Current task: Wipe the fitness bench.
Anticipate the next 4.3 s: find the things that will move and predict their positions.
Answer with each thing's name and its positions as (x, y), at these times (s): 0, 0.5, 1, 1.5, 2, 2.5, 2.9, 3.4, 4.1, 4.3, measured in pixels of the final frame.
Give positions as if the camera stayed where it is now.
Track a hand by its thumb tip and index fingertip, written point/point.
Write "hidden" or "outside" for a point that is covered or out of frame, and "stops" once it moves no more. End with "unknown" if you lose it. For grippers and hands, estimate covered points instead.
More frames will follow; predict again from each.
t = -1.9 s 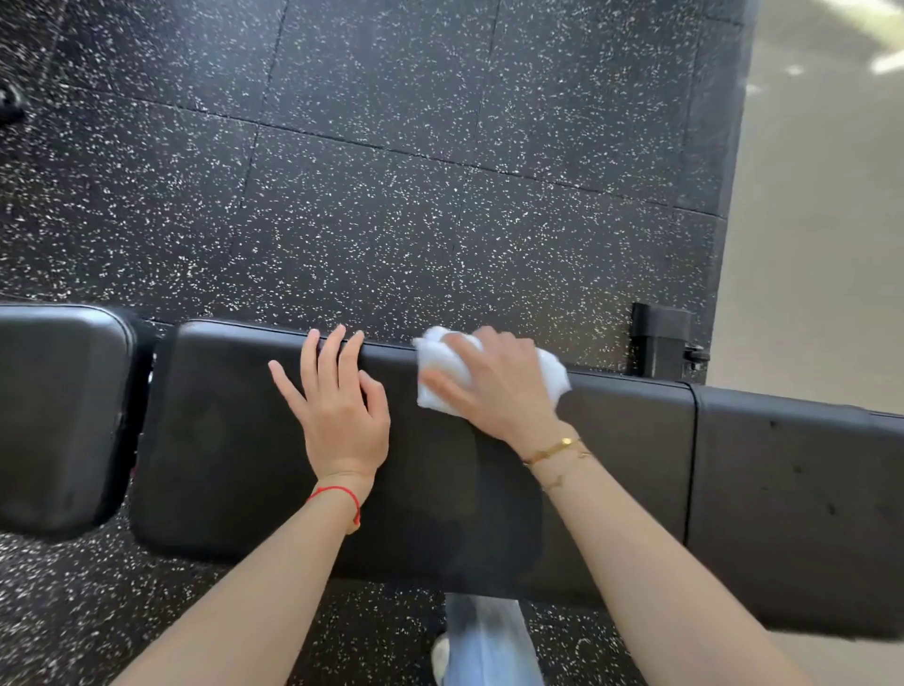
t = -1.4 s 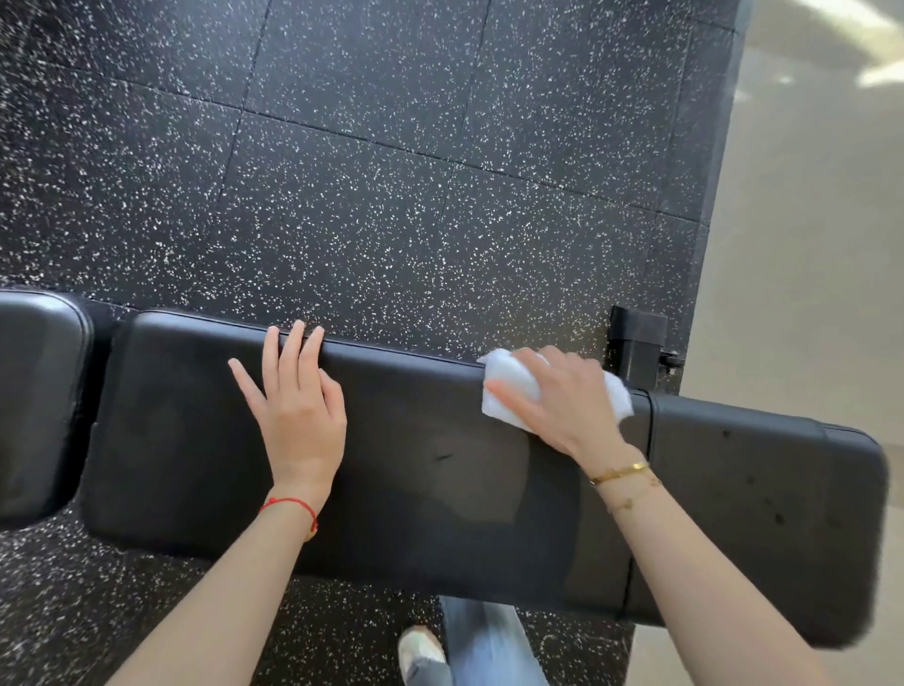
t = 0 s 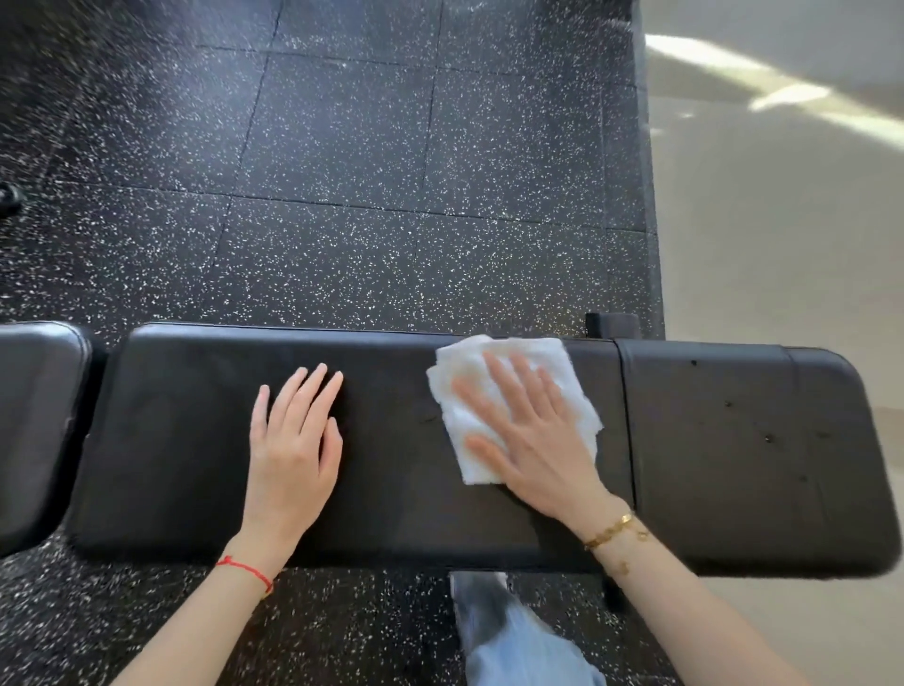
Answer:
white cleaning cloth: (514, 407) (452, 477) (447, 544) (480, 543) (517, 552) (522, 543) (492, 542) (483, 520) (524, 468) (484, 427)
left hand: (327, 417)/(330, 376) (305, 437)/(307, 394) (284, 484)/(301, 447) (280, 493)/(301, 453) (279, 490)/(299, 455) (281, 491)/(297, 459) (282, 492)/(297, 459) (323, 473)/(322, 440) (328, 483)/(324, 433) (329, 484)/(324, 435)
right hand: (474, 428)/(468, 376) (415, 502)/(404, 442) (399, 567)/(402, 508) (424, 557)/(445, 505) (456, 558)/(492, 505) (466, 549)/(499, 500) (441, 551)/(465, 499) (436, 528)/(447, 470) (474, 474)/(488, 416) (430, 436)/(446, 380)

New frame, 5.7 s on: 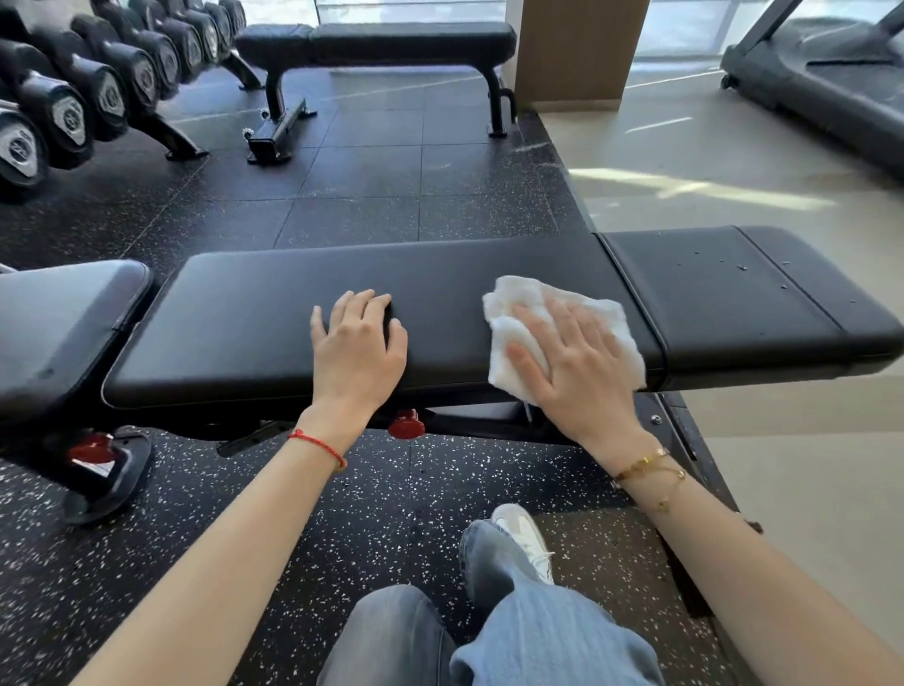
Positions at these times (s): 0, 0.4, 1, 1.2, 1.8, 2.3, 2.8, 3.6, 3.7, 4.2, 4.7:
white cleaning cloth: (561, 338) (649, 300) (675, 327) (688, 316) (676, 296) (642, 267) (648, 248) (758, 313) (757, 283) (784, 306) (822, 317)
left hand: (389, 321)/(380, 297) (494, 310)/(483, 280) (546, 316)/(538, 295) (557, 304)/(543, 286) (557, 306)/(541, 285) (554, 306)/(537, 284) (550, 310)/(536, 284) (590, 302)/(575, 281) stops
right hand: (519, 345)/(530, 309) (606, 297)/(613, 269) (638, 322)/(647, 284) (658, 304)/(674, 272) (647, 301)/(635, 260) (612, 271)/(603, 240) (621, 252)/(611, 229) (739, 314)/(704, 281) (730, 282)/(716, 253) (760, 307)/(732, 275) (805, 319)/(772, 283)

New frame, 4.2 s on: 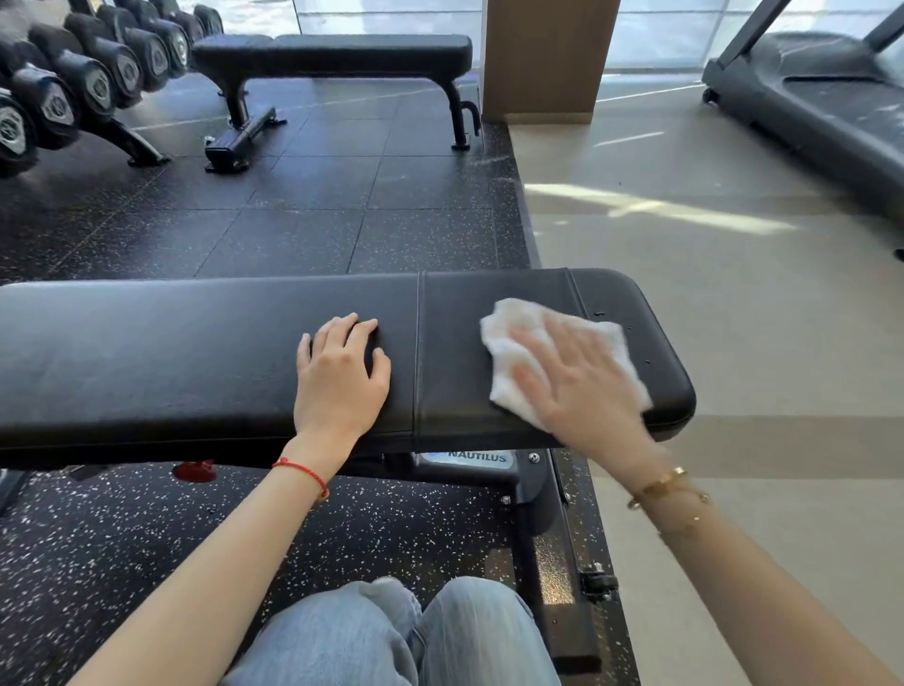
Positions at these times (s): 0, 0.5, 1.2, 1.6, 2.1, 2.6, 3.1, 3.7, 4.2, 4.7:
white cleaning cloth: (561, 362) (595, 377) (580, 360) (487, 284) (472, 281) (431, 281) (427, 287) (453, 289) (469, 284) (574, 273)
left hand: (374, 351)/(367, 323) (374, 351)/(367, 326) (375, 352)/(368, 327) (355, 313)/(350, 293) (350, 287)/(349, 271) (351, 283)/(352, 277) (353, 283)/(354, 278) (352, 285)/(353, 278) (357, 289)/(356, 275) (388, 317)/(387, 294)
right hand: (525, 364)/(524, 324) (565, 380)/(563, 335) (542, 358)/(544, 316) (447, 280)/(451, 262) (432, 270)/(446, 283) (391, 264)/(403, 287) (387, 269)/(401, 291) (425, 283)/(435, 289) (437, 269)/(447, 286) (542, 273)/(539, 258)

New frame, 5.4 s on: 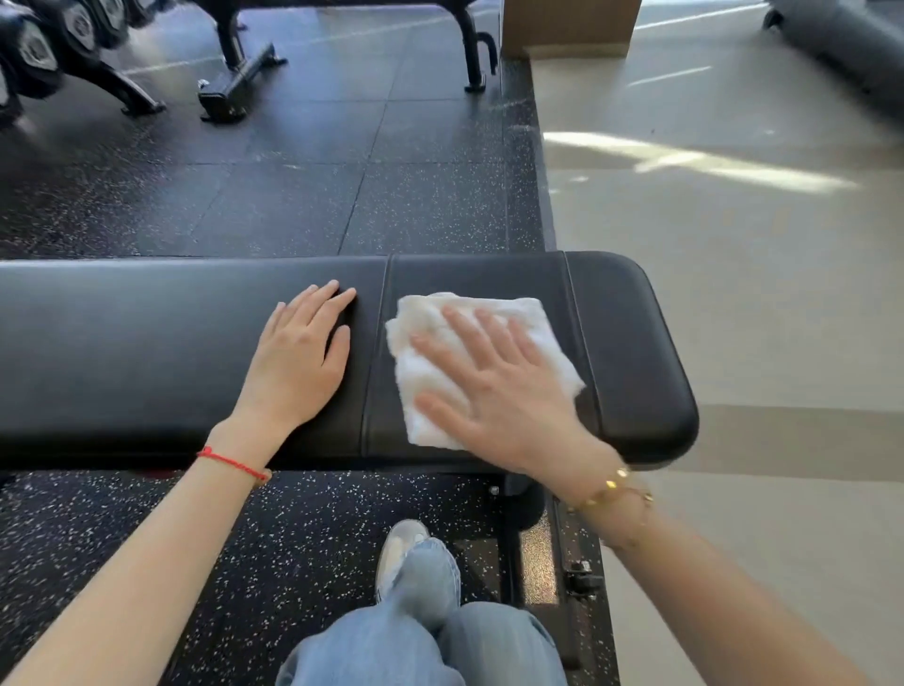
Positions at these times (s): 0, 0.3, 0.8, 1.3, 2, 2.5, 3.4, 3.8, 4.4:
white cleaning cloth: (477, 368) (541, 326) (573, 313) (573, 421) (580, 417) (506, 318) (456, 366) (533, 293) (576, 289)
left hand: (341, 330)/(347, 295) (336, 352)/(340, 317) (331, 353)/(337, 320) (310, 370)/(331, 345) (315, 374)/(328, 349) (317, 372)/(328, 351) (325, 369)/(329, 340) stops
right hand: (426, 393)/(417, 329) (484, 336)/(495, 280) (522, 319)/(536, 270) (523, 462)/(537, 385) (513, 454)/(535, 385) (445, 329)/(453, 278) (403, 385)/(392, 328) (482, 300)/(487, 257) (531, 289)/(533, 257)

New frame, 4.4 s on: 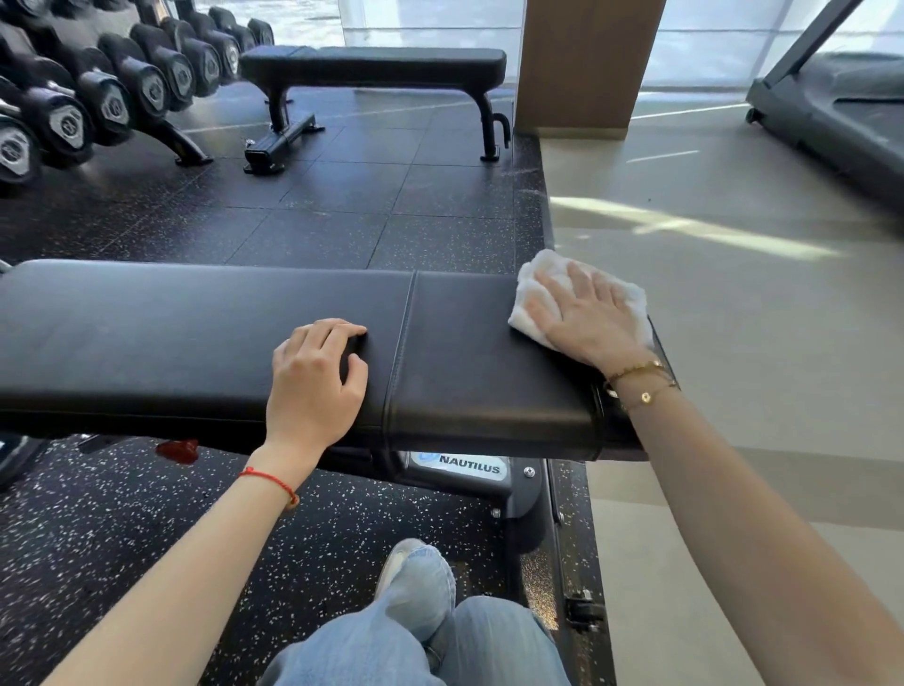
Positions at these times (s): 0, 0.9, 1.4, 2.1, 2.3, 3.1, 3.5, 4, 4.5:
white cleaning cloth: (578, 304) (478, 394) (342, 395) (317, 373) (340, 327) (313, 341) (372, 323) (365, 314) (377, 396)
left hand: (352, 356)/(359, 337) (343, 360)/(355, 340) (207, 348)/(224, 328) (197, 353)/(209, 331) (194, 352)/(207, 329) (191, 353)/(205, 327) (191, 353)/(205, 327) (190, 351)/(205, 327) (209, 350)/(226, 328)
right hand: (538, 302)/(540, 277) (427, 414)/(433, 354) (286, 433)/(301, 366) (264, 370)/(297, 331) (287, 326)/(309, 289) (259, 350)/(279, 304) (322, 322)/(343, 283) (316, 314)/(339, 275) (325, 400)/(369, 351)

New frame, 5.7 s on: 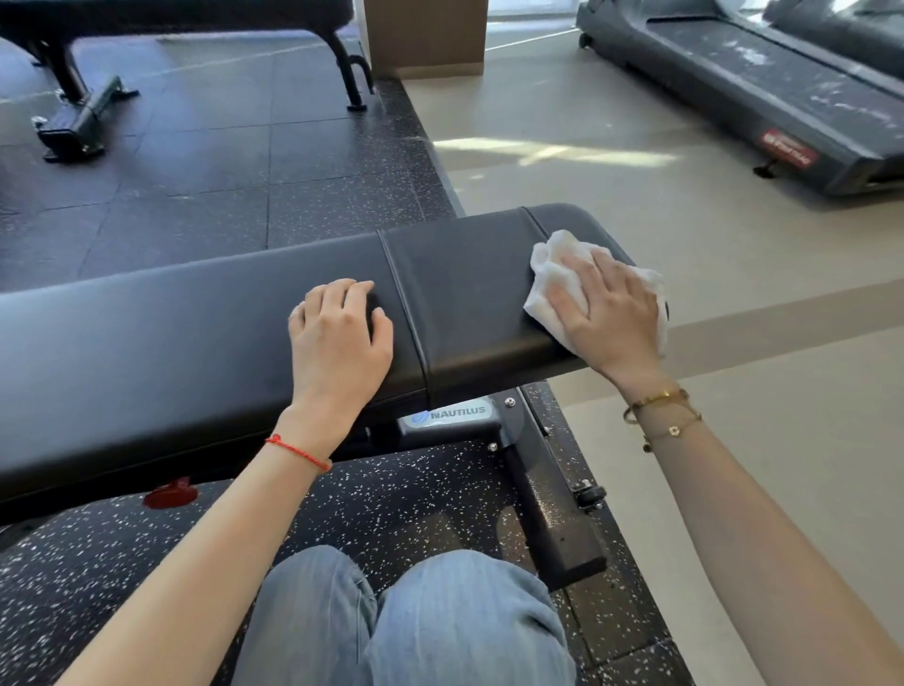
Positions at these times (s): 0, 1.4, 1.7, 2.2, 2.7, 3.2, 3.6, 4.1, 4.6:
white cleaning cloth: (593, 294) (603, 252) (631, 286) (610, 260) (611, 264) (610, 264) (561, 226) (534, 223) (498, 224)
left hand: (374, 312)/(365, 292) (531, 280)/(510, 258) (528, 281)/(507, 260) (526, 280)/(506, 258) (527, 280)/(507, 257) (527, 280)/(505, 257) (500, 266)/(476, 246) (408, 242)/(389, 224) (386, 249)/(368, 232)
right hand: (561, 288)/(571, 259) (606, 240)/(605, 220) (632, 274)/(637, 242) (608, 254)/(604, 223) (607, 268)/(613, 222) (602, 272)/(608, 223) (547, 221)/(540, 200) (496, 207)/(498, 217) (458, 214)/(470, 232)

